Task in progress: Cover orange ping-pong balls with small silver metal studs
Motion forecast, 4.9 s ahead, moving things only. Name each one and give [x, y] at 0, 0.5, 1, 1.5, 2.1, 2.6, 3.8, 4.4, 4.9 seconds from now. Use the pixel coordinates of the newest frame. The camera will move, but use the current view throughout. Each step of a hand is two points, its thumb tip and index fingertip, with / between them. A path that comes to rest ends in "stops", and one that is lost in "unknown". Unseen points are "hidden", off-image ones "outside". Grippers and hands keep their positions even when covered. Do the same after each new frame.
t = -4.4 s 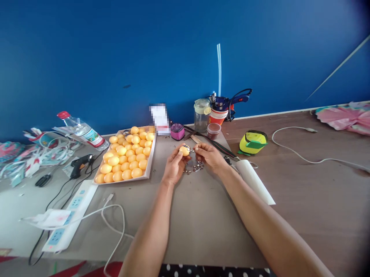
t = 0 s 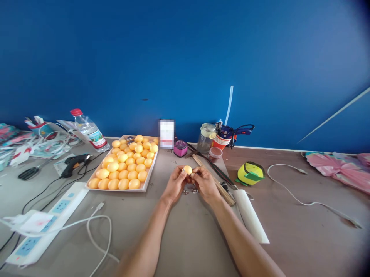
orange ping-pong ball with silver studs: [187, 171] [178, 164] [180, 166] [181, 165] [181, 166] [181, 166] [183, 167] [185, 169] [185, 169]
left hand: [186, 171]/[188, 169] [175, 164]/[180, 166] [178, 165]/[182, 167] [178, 165]/[182, 167] [178, 165]/[182, 167] [178, 165]/[182, 167] [180, 166]/[184, 168] [182, 167]/[187, 169] [183, 169]/[186, 169]
right hand: [190, 174]/[194, 174] [195, 175]/[193, 172] [193, 175]/[191, 178] [199, 166]/[199, 171] [197, 173]/[201, 170] [197, 168]/[195, 171] [194, 171]/[194, 172] [191, 172]/[192, 174] [190, 172]/[191, 174]

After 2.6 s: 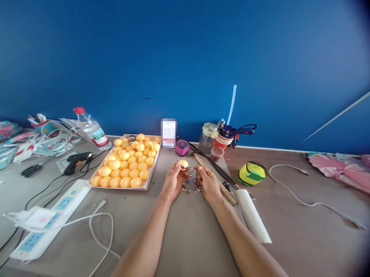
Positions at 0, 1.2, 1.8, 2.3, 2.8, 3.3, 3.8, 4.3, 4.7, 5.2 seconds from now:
right hand: [199, 167]/[196, 170] [196, 170]/[196, 171] [193, 171]/[193, 173] [192, 171]/[193, 173] [192, 171]/[195, 173] [193, 176]/[193, 172] [194, 177]/[190, 178] [196, 169]/[195, 170] [194, 171]/[194, 172] [193, 173]/[194, 173]

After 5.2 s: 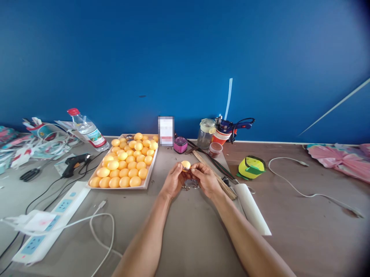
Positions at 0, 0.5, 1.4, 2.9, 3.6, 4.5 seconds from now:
orange ping-pong ball with silver studs: [186, 165] [187, 166] [177, 161] [180, 162] [185, 164] [186, 165]
left hand: [182, 164]/[188, 167] [182, 163]/[189, 167] [176, 162]/[177, 154] [178, 162]/[184, 164] [182, 164]/[186, 165] [185, 166]/[188, 165]
right hand: [191, 170]/[193, 170] [191, 169]/[194, 169] [192, 173]/[193, 165] [196, 164]/[197, 165] [190, 169]/[191, 170] [190, 169]/[192, 170]

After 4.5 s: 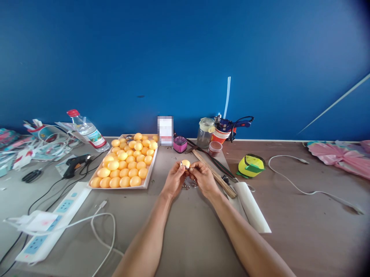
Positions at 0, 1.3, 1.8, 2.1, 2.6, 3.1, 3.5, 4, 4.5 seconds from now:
left hand: [185, 165]/[187, 164] [177, 161]/[184, 165] [180, 162]/[187, 165] [181, 162]/[187, 166] [184, 164]/[189, 166] [177, 161]/[185, 159] [179, 163]/[181, 154] [180, 162]/[183, 156] [178, 161]/[183, 158]
right hand: [189, 169]/[192, 169] [194, 177]/[192, 178] [191, 167]/[193, 169] [190, 167]/[192, 170] [190, 169]/[192, 171] [195, 166]/[194, 165] [190, 178]/[190, 172] [195, 172]/[192, 172] [195, 168]/[190, 167]

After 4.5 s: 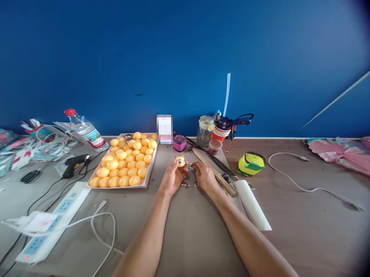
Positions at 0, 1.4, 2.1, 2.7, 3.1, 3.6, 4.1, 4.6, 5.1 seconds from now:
left hand: [178, 160]/[183, 157] [183, 162]/[186, 158] [186, 165]/[188, 159] [186, 165]/[188, 160] [187, 166]/[188, 159] [187, 166]/[189, 160] [185, 164]/[187, 157] stops
right hand: [194, 166]/[190, 166] [194, 164]/[194, 163] [190, 166]/[191, 167] [191, 166]/[192, 167] [190, 166]/[192, 168] [190, 168]/[194, 167] [197, 162]/[196, 163] [184, 179]/[186, 174] [193, 166]/[190, 168]

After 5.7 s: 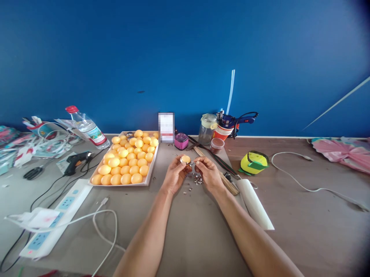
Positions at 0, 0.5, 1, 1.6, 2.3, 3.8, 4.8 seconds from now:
right hand: [196, 162]/[194, 162] [192, 163]/[193, 165] [192, 165]/[192, 167] [197, 160]/[197, 162] [194, 171]/[193, 173] [192, 165]/[193, 167] [194, 166]/[193, 166]

